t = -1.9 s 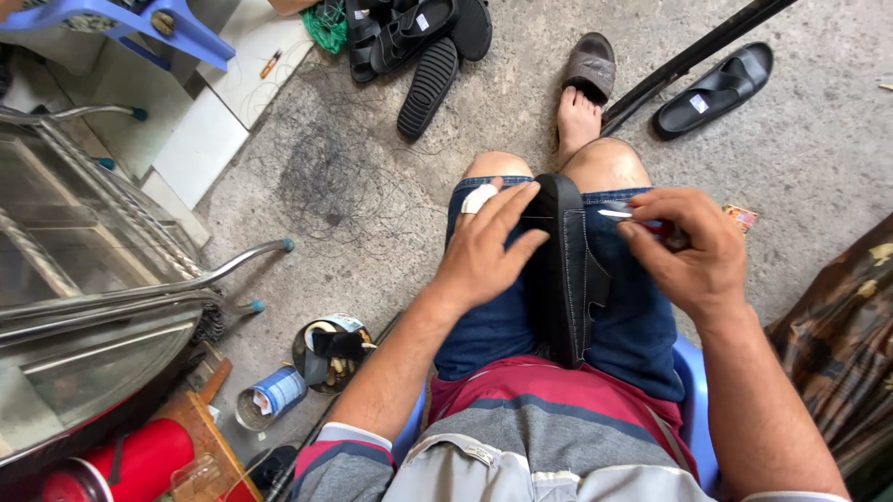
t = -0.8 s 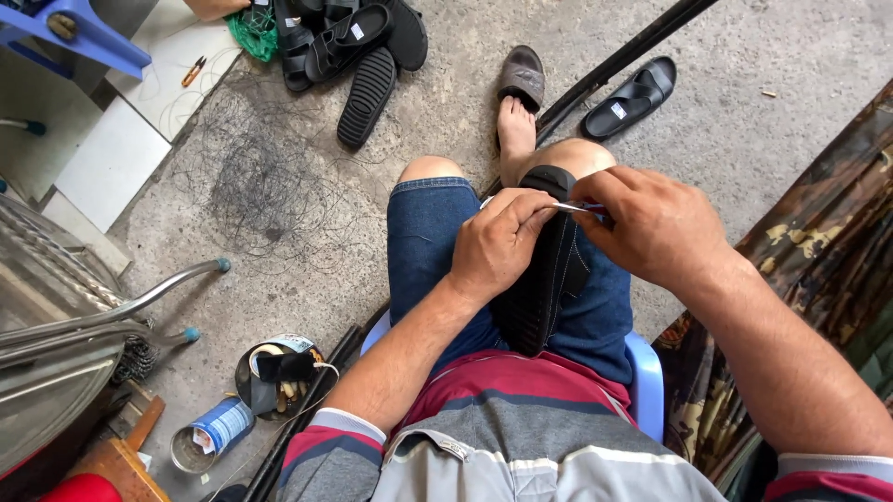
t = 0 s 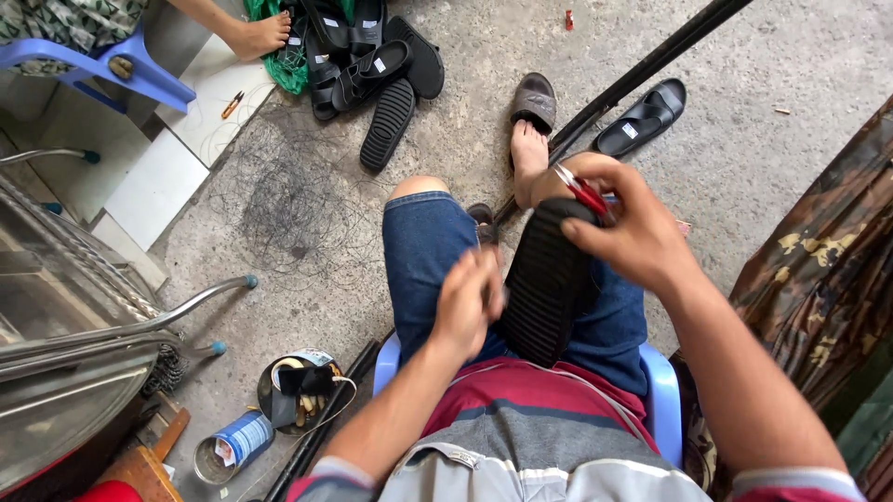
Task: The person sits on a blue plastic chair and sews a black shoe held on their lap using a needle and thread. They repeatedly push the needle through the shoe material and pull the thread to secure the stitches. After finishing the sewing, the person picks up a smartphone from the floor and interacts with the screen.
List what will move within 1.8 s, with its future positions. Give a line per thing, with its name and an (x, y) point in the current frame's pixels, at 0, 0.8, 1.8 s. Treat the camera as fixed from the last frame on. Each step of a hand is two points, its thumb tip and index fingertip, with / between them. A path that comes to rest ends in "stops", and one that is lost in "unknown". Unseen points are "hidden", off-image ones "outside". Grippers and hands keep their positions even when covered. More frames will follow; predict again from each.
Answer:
black stitched sandal: (546, 282) (590, 361) (690, 169)
red thread snips: (585, 192) (706, 389) (729, 233)
left hand: (491, 259)/(501, 267) (530, 353)/(545, 373) (586, 269)/(597, 271)
right hand: (556, 232)/(574, 172) (688, 431)/(676, 380) (698, 230)/(711, 225)

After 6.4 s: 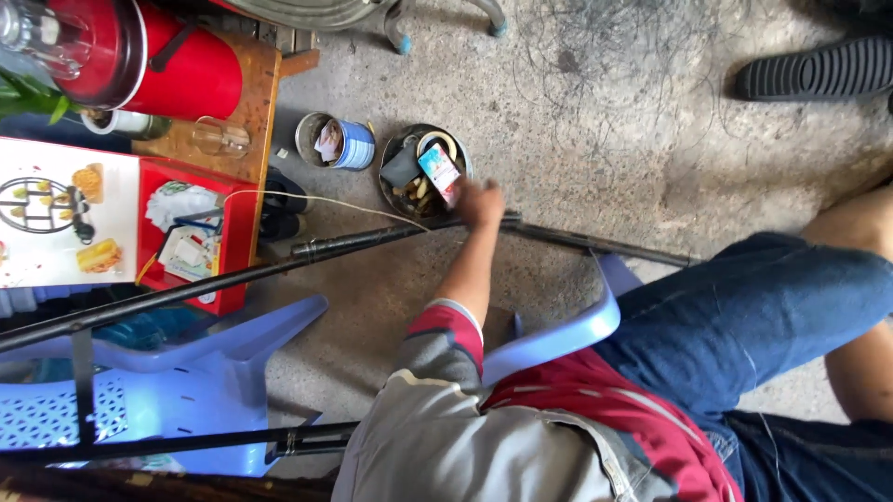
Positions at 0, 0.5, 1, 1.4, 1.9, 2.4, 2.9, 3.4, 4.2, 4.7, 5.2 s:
red thread snips: hidden hidden hidden (661, 241) (669, 251) (641, 250) (641, 250) (639, 250) (633, 253) (632, 256) (645, 256)
smartphone with white cable: (442, 174) (442, 165) (521, 173) (592, 232) (608, 254) (584, 256) (589, 255) (587, 253) (585, 248) (584, 254) (595, 253)
left hand: (499, 182)/(471, 180) (470, 177)/(423, 182) (545, 213)/(487, 163) (607, 285)/(554, 196) (577, 295)/(579, 227) (567, 251)/(561, 250) (574, 242)/(578, 254) (574, 255)/(572, 255) (588, 281)/(567, 254) (594, 261)/(568, 265) (596, 266)/(580, 263)

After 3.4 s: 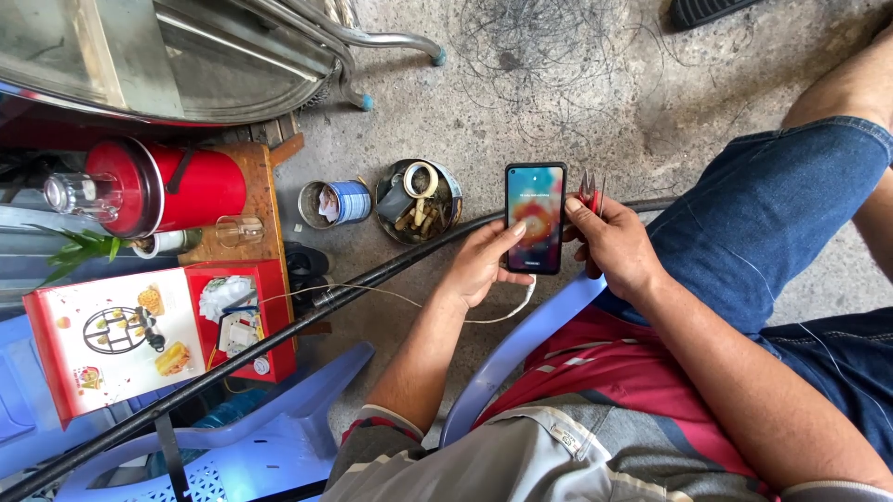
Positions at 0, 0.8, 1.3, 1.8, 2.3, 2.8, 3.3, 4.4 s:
red thread snips: (590, 199) (582, 204) (584, 207) (595, 203) (593, 202) (593, 203) (642, 224) (667, 211)
smartphone with white cable: (534, 218) (529, 215) (530, 219) (538, 215) (537, 213) (532, 213) (449, 217) (462, 208)
left hand: (526, 224)/(530, 226) (548, 243)/(528, 226) (544, 222)/(531, 235) (544, 226)/(537, 230) (542, 238)/(535, 224) (504, 207)/(525, 220) (434, 218)/(443, 225) (443, 213)/(463, 210)
right hand: (567, 201)/(563, 210) (562, 202)/(558, 211) (561, 205)/(559, 217) (571, 200)/(567, 210) (571, 202)/(567, 210) (566, 197)/(563, 203) (636, 203)/(626, 201) (643, 207)/(631, 203)

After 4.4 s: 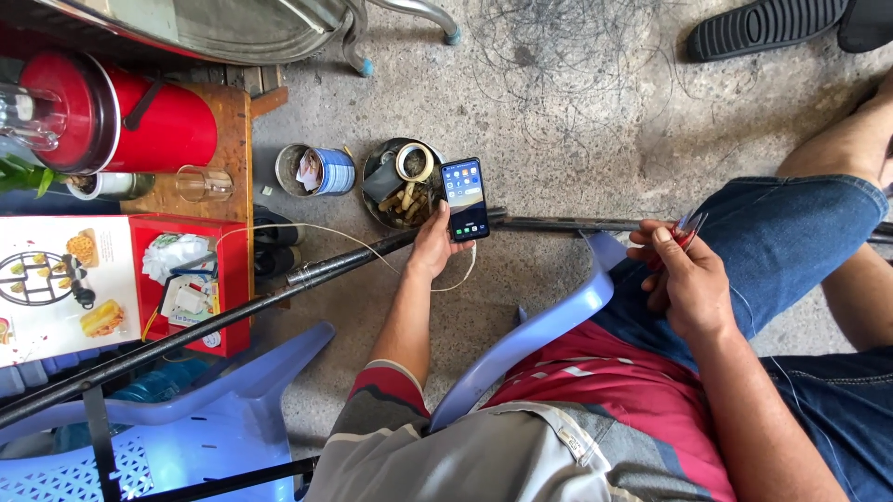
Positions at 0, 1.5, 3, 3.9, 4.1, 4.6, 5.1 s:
red thread snips: (681, 237) (532, 282) (545, 281) (538, 284) (543, 281) (584, 266) (732, 320)
smartphone with white cable: (465, 199) (497, 190) (502, 190) (499, 188) (496, 189) (453, 195) (424, 179)
left hand: (444, 202)/(462, 201) (468, 191)/(489, 203) (472, 188)/(493, 205) (473, 191)/(494, 206) (472, 190)/(491, 204) (437, 199)/(447, 206) (410, 182)/(422, 188)
right hand: (659, 230)/(645, 223) (527, 284)/(512, 268) (538, 280)/(525, 268) (536, 286)/(519, 273) (536, 281)/(522, 268) (573, 272)/(563, 256) (703, 308)/(705, 293)

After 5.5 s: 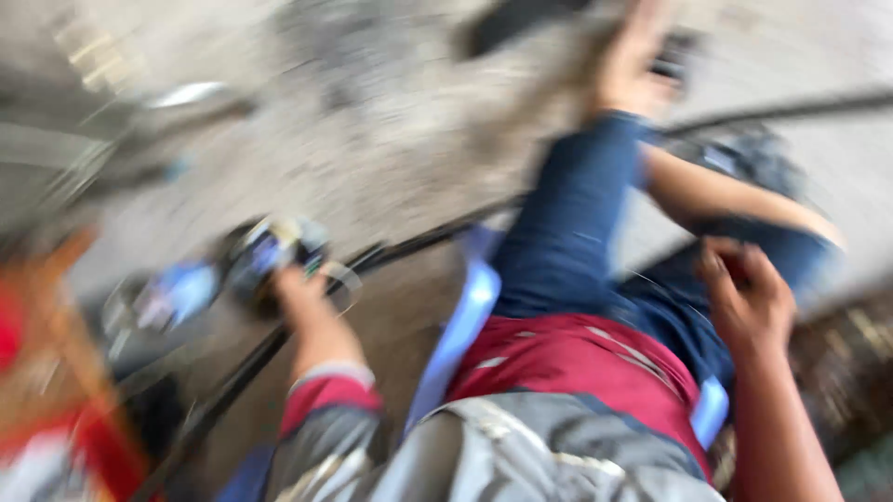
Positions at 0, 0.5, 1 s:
red thread snips: (784, 303) outside outside
smartphone with white cable: (283, 254) (385, 284) (385, 284)
left hand: (305, 255)/(292, 242) (304, 206)/(296, 189) (692, 294)/(694, 259)
right hand: (713, 256)/(711, 246) outside outside

